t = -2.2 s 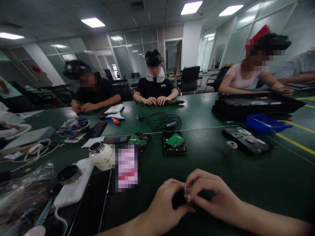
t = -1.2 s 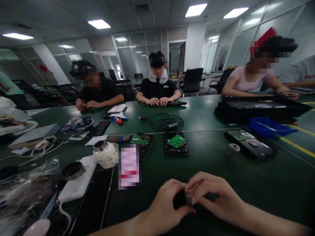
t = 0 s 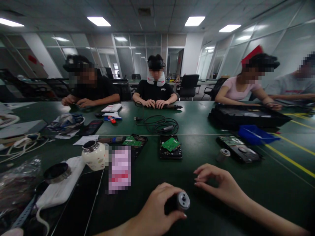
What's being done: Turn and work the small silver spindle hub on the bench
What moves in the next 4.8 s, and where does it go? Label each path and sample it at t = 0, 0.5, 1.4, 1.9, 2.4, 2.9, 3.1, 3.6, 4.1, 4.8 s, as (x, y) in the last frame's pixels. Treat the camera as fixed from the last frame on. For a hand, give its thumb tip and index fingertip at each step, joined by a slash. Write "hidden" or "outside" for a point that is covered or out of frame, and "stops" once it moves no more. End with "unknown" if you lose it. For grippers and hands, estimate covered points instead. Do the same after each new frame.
left hand: (185, 220)/(187, 196) (185, 217)/(184, 199) (186, 220)/(187, 196) (185, 218)/(184, 198) (186, 219)/(185, 199) (185, 218)/(183, 202) (185, 218)/(184, 202) (186, 219)/(185, 199) stops
right hand: (198, 184)/(198, 182) (181, 201)/(181, 202) (203, 175)/(203, 173) (185, 204)/(185, 210) (184, 198)/(183, 203) (185, 203)/(179, 205) (184, 201)/(179, 202) (181, 199)/(179, 199) (199, 175)/(200, 172) (184, 203)/(185, 209)

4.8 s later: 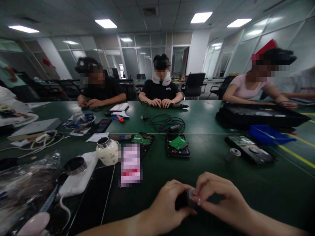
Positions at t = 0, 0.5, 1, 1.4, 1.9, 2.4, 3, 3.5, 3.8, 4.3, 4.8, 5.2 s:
right hand: (195, 198)/(197, 204) (193, 196)/(193, 199) (195, 196)/(194, 198) (196, 196)/(196, 198) (194, 201)/(194, 197) (203, 180)/(206, 177) (209, 180)/(209, 177) (195, 197)/(193, 201) (198, 197)/(196, 202) (195, 197)/(191, 201) (197, 198)/(193, 197) (194, 201)/(192, 197)

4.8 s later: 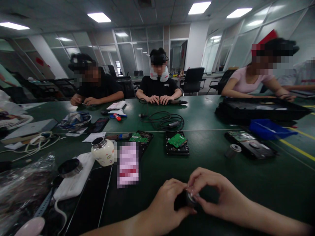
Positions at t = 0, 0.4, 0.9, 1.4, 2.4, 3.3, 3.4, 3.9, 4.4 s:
small silver cylindrical spindle hub: (187, 198) (188, 198) (188, 199) (192, 200) (192, 198) (194, 199) (193, 199) (195, 200) (188, 197)
left hand: (195, 214)/(195, 197) (195, 213)/(195, 196) (195, 214)/(194, 198) (197, 207)/(199, 194) (176, 179)/(178, 179) (194, 192)/(198, 194) (194, 192)/(198, 194) (196, 197)/(200, 194) (200, 214)/(193, 187)
right hand: (196, 198)/(192, 198) (193, 201)/(191, 198) (195, 197)/(193, 200) (195, 219)/(186, 179) (193, 215)/(181, 187) (194, 215)/(182, 184) (194, 215)/(181, 184) (196, 218)/(182, 184) (196, 199)/(182, 180)

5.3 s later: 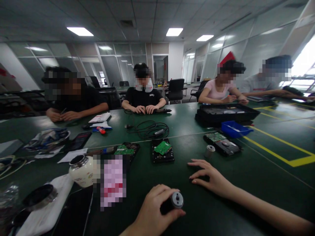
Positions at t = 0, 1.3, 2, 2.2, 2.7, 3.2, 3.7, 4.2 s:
right hand: (193, 182)/(190, 178) (177, 207)/(171, 193) (182, 202)/(171, 196) (182, 201)/(170, 195) (182, 201)/(170, 177) (182, 202)/(171, 173) (182, 198)/(177, 159) (193, 179)/(191, 153)

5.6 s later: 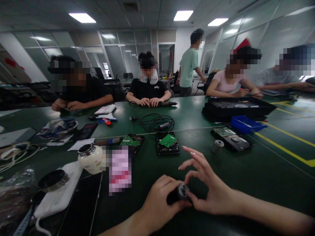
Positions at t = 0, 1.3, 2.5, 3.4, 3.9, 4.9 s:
right hand: (192, 194)/(190, 154) (187, 193)/(201, 198) (189, 195)/(210, 200) (190, 187)/(212, 191) (198, 179)/(213, 184) (190, 192)/(209, 203)

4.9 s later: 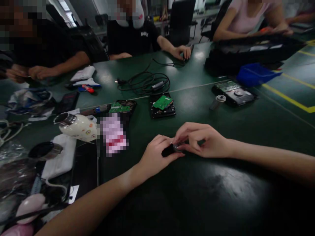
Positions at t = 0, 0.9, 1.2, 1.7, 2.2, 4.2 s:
right hand: (184, 149)/(202, 156) (182, 150)/(196, 156) (183, 151)/(196, 155) (188, 149)/(193, 156) (187, 149)/(180, 159) (181, 150)/(178, 149)

